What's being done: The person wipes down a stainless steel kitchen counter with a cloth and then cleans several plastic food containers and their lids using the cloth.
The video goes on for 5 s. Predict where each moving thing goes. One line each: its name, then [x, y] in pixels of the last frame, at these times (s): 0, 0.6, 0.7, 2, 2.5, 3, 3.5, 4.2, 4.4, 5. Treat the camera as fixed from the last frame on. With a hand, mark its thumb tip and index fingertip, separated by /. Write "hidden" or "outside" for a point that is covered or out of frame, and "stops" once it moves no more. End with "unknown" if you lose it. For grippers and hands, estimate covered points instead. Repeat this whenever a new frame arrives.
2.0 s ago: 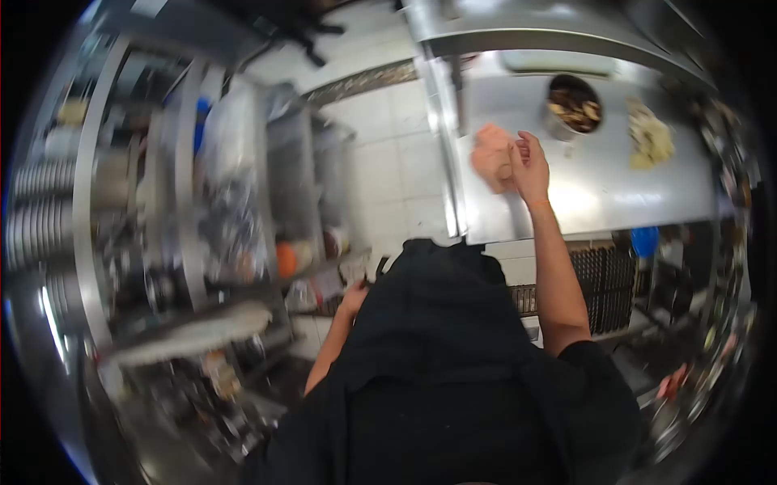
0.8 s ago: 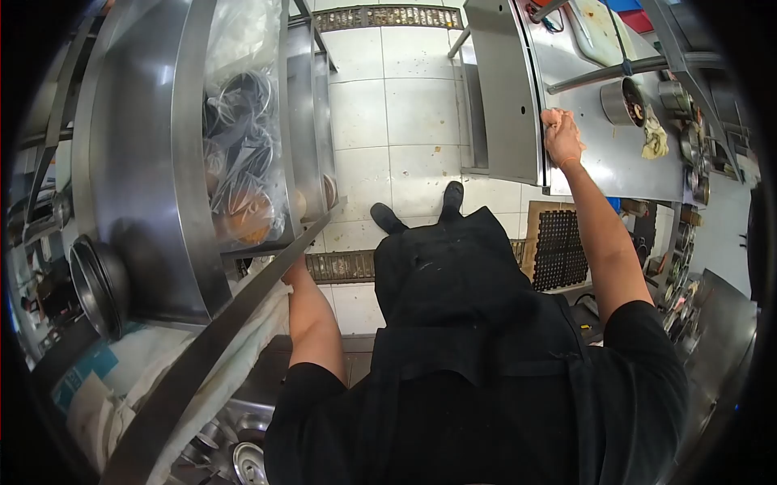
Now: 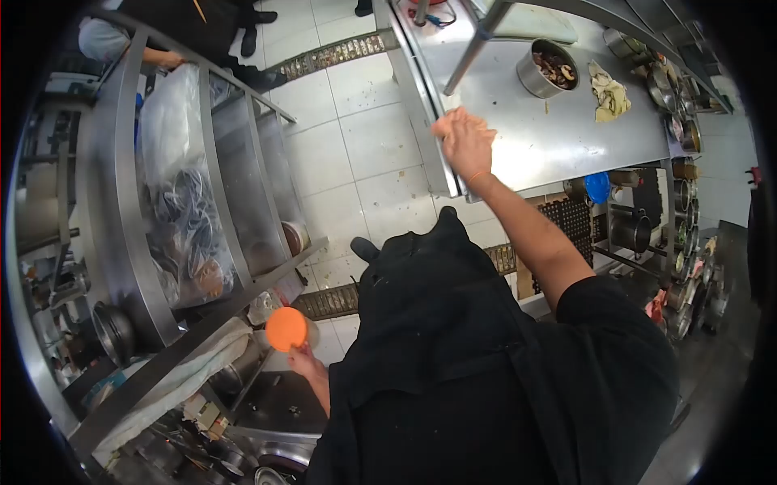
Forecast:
pink cleaning cloth: [456, 129] [556, 121] [565, 111] [536, 110] [524, 120] [537, 153] [548, 148] hidden hidden hidden
plastic container with orange lid: [291, 331] [478, 161] [496, 140] [502, 145] [505, 152] [510, 136] stops
left hand: [289, 344]/[293, 344] [444, 182]/[437, 175] [467, 151]/[457, 146] [490, 111]/[489, 106] [498, 112]/[494, 113] [483, 110]/[471, 110] [364, 295]/[367, 292] [333, 386]/[336, 381] stops
right hand: [453, 137]/[460, 119] [563, 115]/[558, 100] [571, 113]/[567, 98] [544, 124]/[545, 108] [525, 120]/[528, 119] [532, 150]/[537, 128] [497, 161]/[488, 139] [365, 276]/[360, 255] [362, 285]/[359, 263] [360, 302]/[361, 282]

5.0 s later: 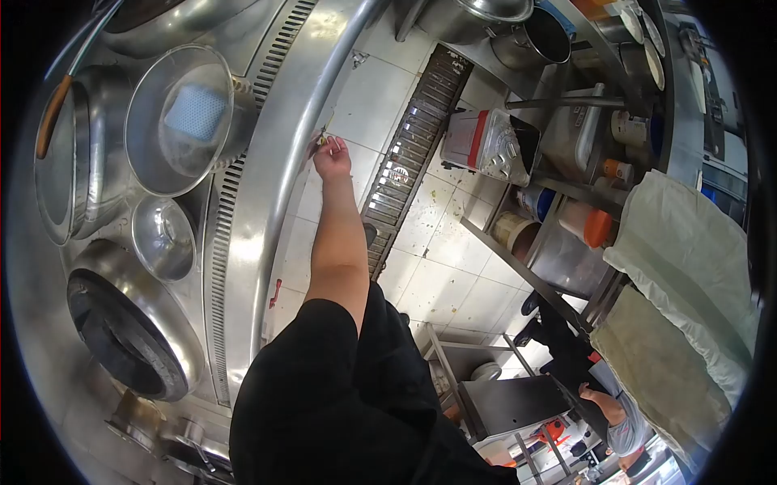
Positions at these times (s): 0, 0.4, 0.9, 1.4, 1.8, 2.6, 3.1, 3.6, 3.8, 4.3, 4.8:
pink cleaning cloth: hidden [460, 468] outside [504, 477] [498, 481] [493, 473] [481, 468] [492, 476] [480, 473] [491, 477] [479, 475]
left hand: [330, 142]/[321, 139] [341, 182]/[344, 177] [463, 345]/[463, 336] [489, 475]/[516, 473] [487, 469]/[512, 467] [486, 475]/[501, 476] [486, 476]/[516, 468] [485, 479]/[506, 479] [484, 480]/[510, 475] [482, 477]/[501, 476] [480, 481]/[499, 478]
right hand: [512, 420]/[513, 414] [471, 463]/[469, 455] outside [508, 476]/[509, 473] [496, 482]/[492, 478] [495, 476]/[497, 471] [490, 472]/[487, 466] [502, 476]/[501, 470] [489, 475]/[487, 471] [496, 479]/[499, 473] [480, 480]/[484, 474]

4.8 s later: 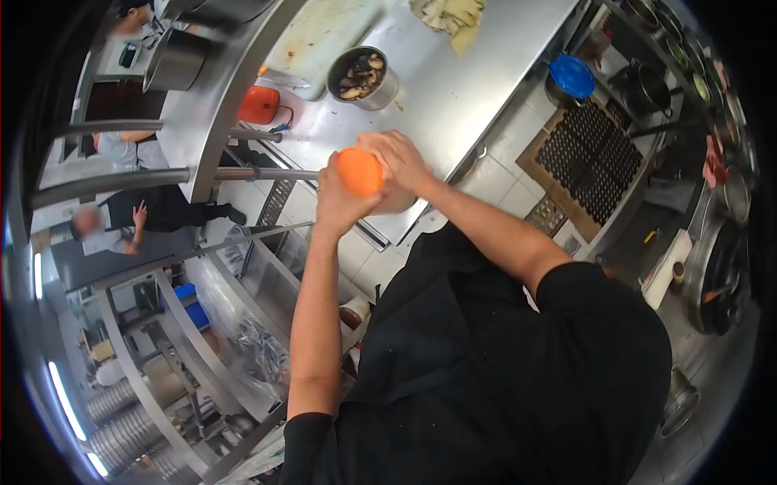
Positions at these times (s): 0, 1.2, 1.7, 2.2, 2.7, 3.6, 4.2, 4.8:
pink cleaning cloth: [386, 164] [403, 185] [419, 191] [436, 224] [438, 220] [447, 212] [435, 239] [446, 228]
plastic container with orange lid: [368, 176] [358, 193] [385, 202] [399, 200] [399, 204] [393, 202] [396, 194] [398, 211]
left hand: [383, 195]/[334, 150] [355, 182]/[314, 161] [391, 184]/[357, 164] [414, 186]/[377, 166] [410, 207]/[400, 171] [397, 199]/[367, 168] [401, 193]/[366, 182] [418, 233]/[386, 181]
right hand: [381, 141]/[373, 140] [394, 166]/[395, 157] [413, 182]/[407, 180] [440, 209]/[441, 194] [440, 209]/[440, 198] [449, 204]/[439, 210] [427, 233]/[435, 228] [457, 217]/[449, 210]

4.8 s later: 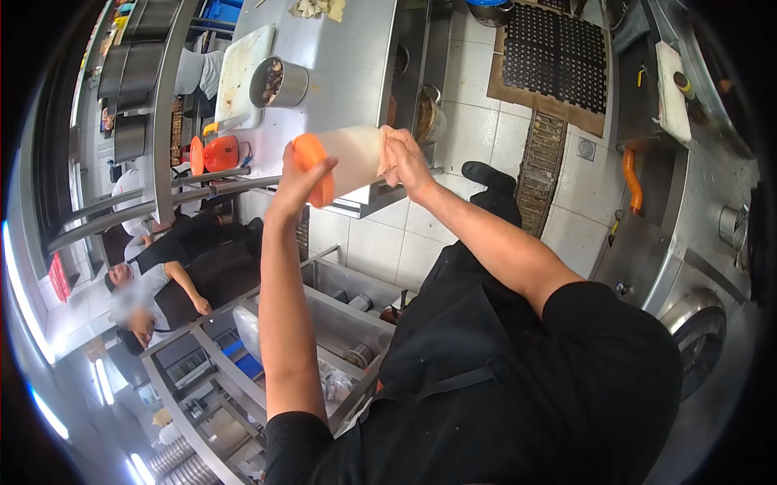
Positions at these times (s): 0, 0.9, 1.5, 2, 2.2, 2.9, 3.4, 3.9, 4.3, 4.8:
pink cleaning cloth: [388, 154] [425, 170] [378, 152] [328, 291] [342, 327] [377, 302] [388, 288] [342, 284] [281, 195] [289, 184]
plastic container with orange lid: [340, 164] [328, 186] [279, 134] [280, 144] stops
plastic container with orange lid: hidden hidden hidden hidden hidden hidden [418, 387] [376, 320] [322, 195] [322, 193]
left hand: [335, 159]/[304, 138] [281, 234]/[269, 202] [285, 141]/[242, 141] [400, 337]/[408, 333] [399, 382]/[403, 375] [383, 382]/[383, 376] [422, 393]/[423, 392] [383, 338]/[385, 337] [320, 215]/[323, 217] [301, 211]/[295, 199]
right hand: [391, 136]/[382, 136] [370, 125]/[370, 128] [339, 131]/[345, 140] [312, 286]/[324, 291] [334, 330]/[347, 327] [367, 317]/[382, 295] [386, 301]/[384, 279] [321, 279]/[328, 281] [300, 203]/[274, 191] [296, 206]/[289, 197]

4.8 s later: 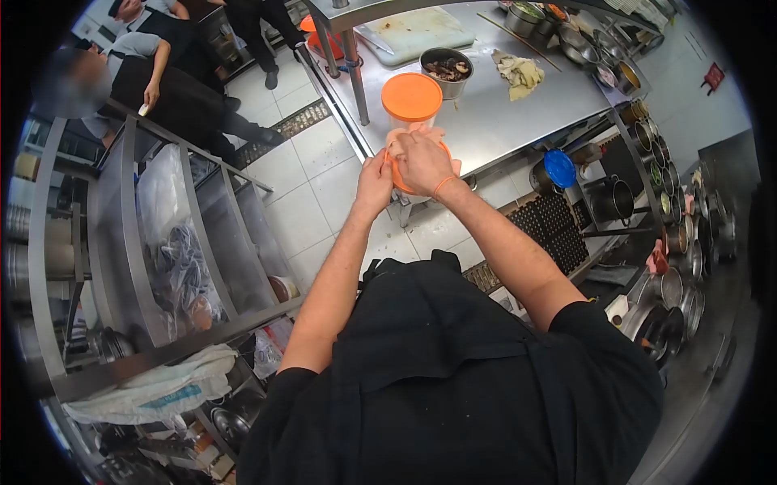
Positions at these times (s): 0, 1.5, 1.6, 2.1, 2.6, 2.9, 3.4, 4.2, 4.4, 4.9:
pink cleaning cloth: [419, 143] [462, 160] [466, 147] [475, 155] [472, 126] [478, 163] [475, 169] [471, 178] [478, 178] [493, 177]
plastic container with orange lid: [414, 171] [436, 164] [440, 163] [438, 150] [471, 149] [473, 152] [472, 151] [468, 156] [469, 159] [474, 170]
left hand: [387, 161]/[388, 148] [421, 170]/[415, 174] [423, 170]/[413, 174] [416, 143]/[424, 156] [476, 165]/[461, 116] [475, 171]/[480, 125] [475, 156]/[476, 129] [475, 174]/[481, 137] [472, 179]/[481, 139] [456, 180]/[488, 155]
right hand: [403, 159]/[402, 147] [460, 165]/[468, 159] [463, 149]/[461, 141] [465, 162]/[478, 159] [475, 130]/[470, 135] [476, 162]/[476, 157] [467, 176]/[466, 170] [467, 180]/[464, 174] [480, 178]/[470, 180] [505, 172]/[493, 171]

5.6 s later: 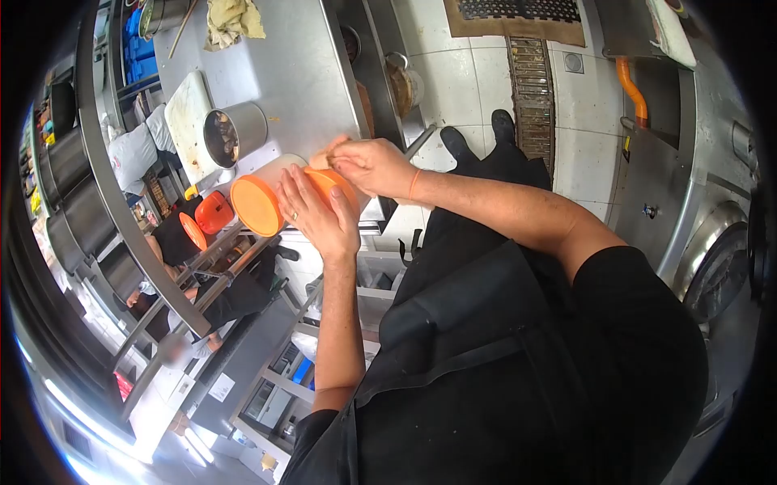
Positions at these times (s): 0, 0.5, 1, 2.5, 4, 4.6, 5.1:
pink cleaning cloth: [333, 159] [348, 132] [352, 146] [390, 124] [408, 150] [387, 182] [332, 177]
plastic container with orange lid: [334, 194] [323, 195] [320, 195] [321, 196] [365, 205] [343, 248] [306, 245]
left hand: [336, 185]/[293, 165] [333, 210]/[310, 169] [335, 188]/[292, 162] [331, 200]/[289, 163] [356, 236]/[307, 193] [350, 282]/[281, 256] [333, 250]/[274, 246]
right hand: [345, 163]/[337, 162] [342, 124]/[342, 132] [347, 149]/[351, 150] [380, 135]/[362, 126] [391, 152]/[376, 155] [354, 177]/[373, 183] [345, 187]/[327, 189]

